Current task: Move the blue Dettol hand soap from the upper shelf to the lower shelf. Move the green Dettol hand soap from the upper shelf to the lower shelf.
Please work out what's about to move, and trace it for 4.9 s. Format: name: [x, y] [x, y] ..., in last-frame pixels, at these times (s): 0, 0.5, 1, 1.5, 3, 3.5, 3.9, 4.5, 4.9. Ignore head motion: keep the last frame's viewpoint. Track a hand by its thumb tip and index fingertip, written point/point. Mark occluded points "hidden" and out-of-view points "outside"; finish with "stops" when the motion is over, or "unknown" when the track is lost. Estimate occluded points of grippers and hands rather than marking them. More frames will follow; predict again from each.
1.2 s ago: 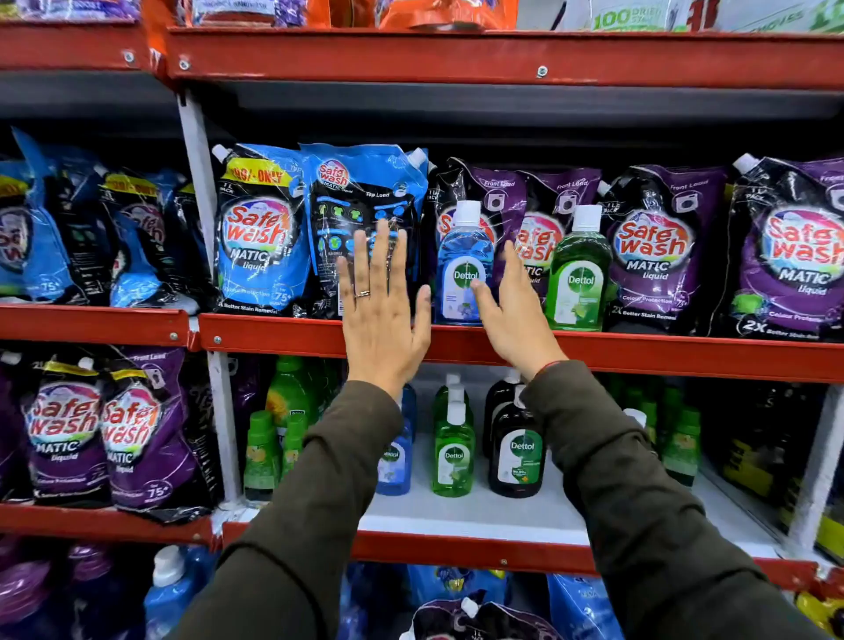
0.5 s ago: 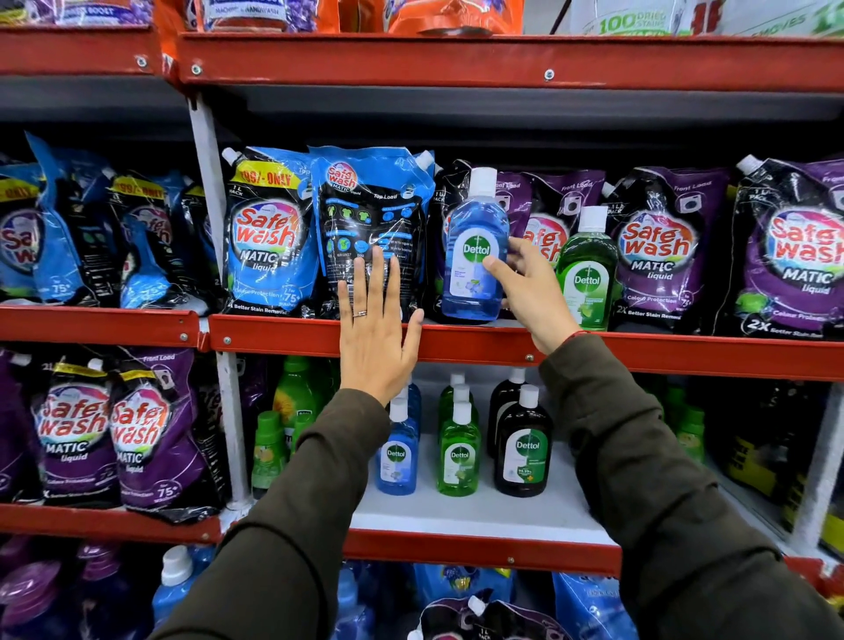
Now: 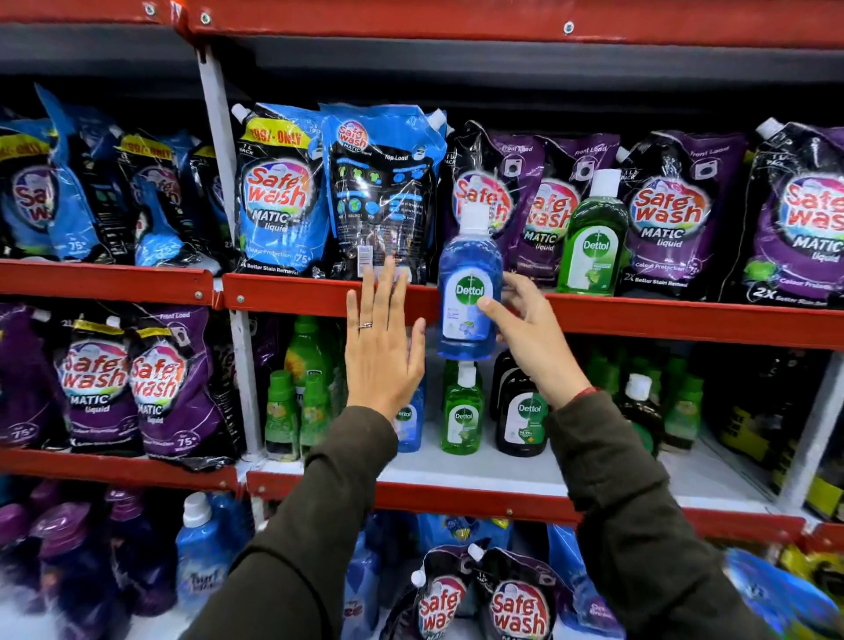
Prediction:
blue Dettol bottle: [470, 290] [431, 409] [405, 434] stops
green Dettol bottle: [595, 240] [595, 240] [595, 240] [595, 240] [593, 238] [581, 236] [539, 335] [480, 437] [467, 435]
left hand: [416, 321]/[397, 270] [390, 442]/[376, 396] [391, 479]/[367, 443] [390, 481]/[365, 444] [498, 313]/[468, 265] [496, 314]/[466, 265] [472, 393]/[451, 342] [463, 510]/[433, 462] [465, 513]/[435, 460]
right hand: [482, 298]/[487, 276] [440, 420]/[448, 397] [415, 445]/[426, 424] [410, 444]/[422, 424] [592, 262]/[612, 237] [589, 249]/[600, 221] [549, 347]/[559, 315] [490, 450]/[498, 424] [478, 446]/[484, 424]

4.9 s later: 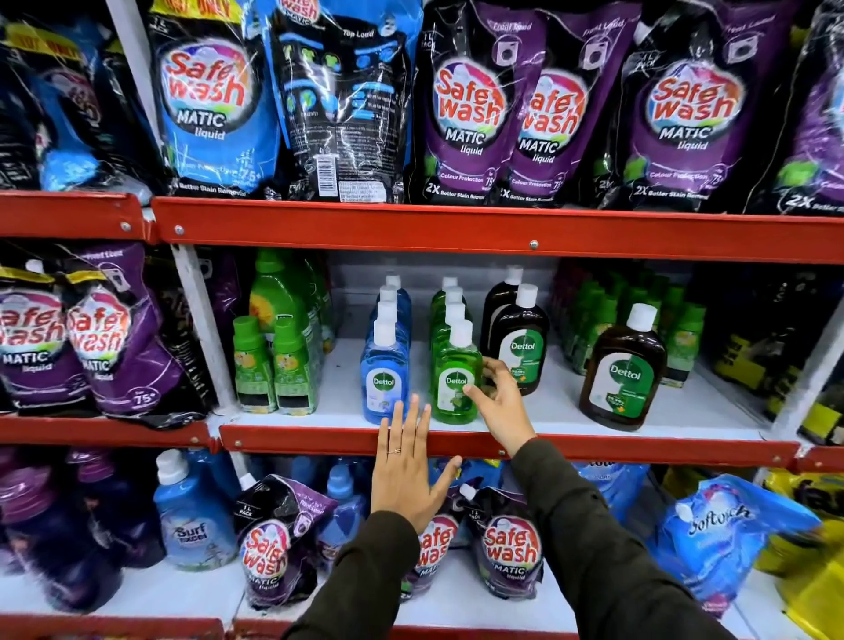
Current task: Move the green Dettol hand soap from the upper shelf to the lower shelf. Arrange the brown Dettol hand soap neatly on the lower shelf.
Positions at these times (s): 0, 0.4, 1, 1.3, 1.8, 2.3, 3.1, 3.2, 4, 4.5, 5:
brown Dettol bottle: [624, 372] [624, 372] [624, 372] [624, 372] [552, 368] [535, 370] stops
left hand: [456, 457]/[423, 405] [456, 456]/[423, 407] [458, 457]/[423, 409] [458, 458]/[424, 411] [459, 458]/[423, 411] [462, 454]/[435, 410] [538, 391]/[500, 368] [539, 392]/[500, 367] [443, 374]/[421, 360] [449, 383]/[433, 369] [369, 374]/[355, 359]
right hand: [468, 388]/[475, 365] [470, 392]/[481, 364] [624, 381]/[666, 373] [628, 389]/[646, 374] [562, 388]/[573, 363] [547, 390]/[549, 367] [558, 371]/[552, 362] [557, 374]/[553, 363] [487, 381]/[474, 373] [473, 379]/[468, 374] [429, 381]/[420, 374]

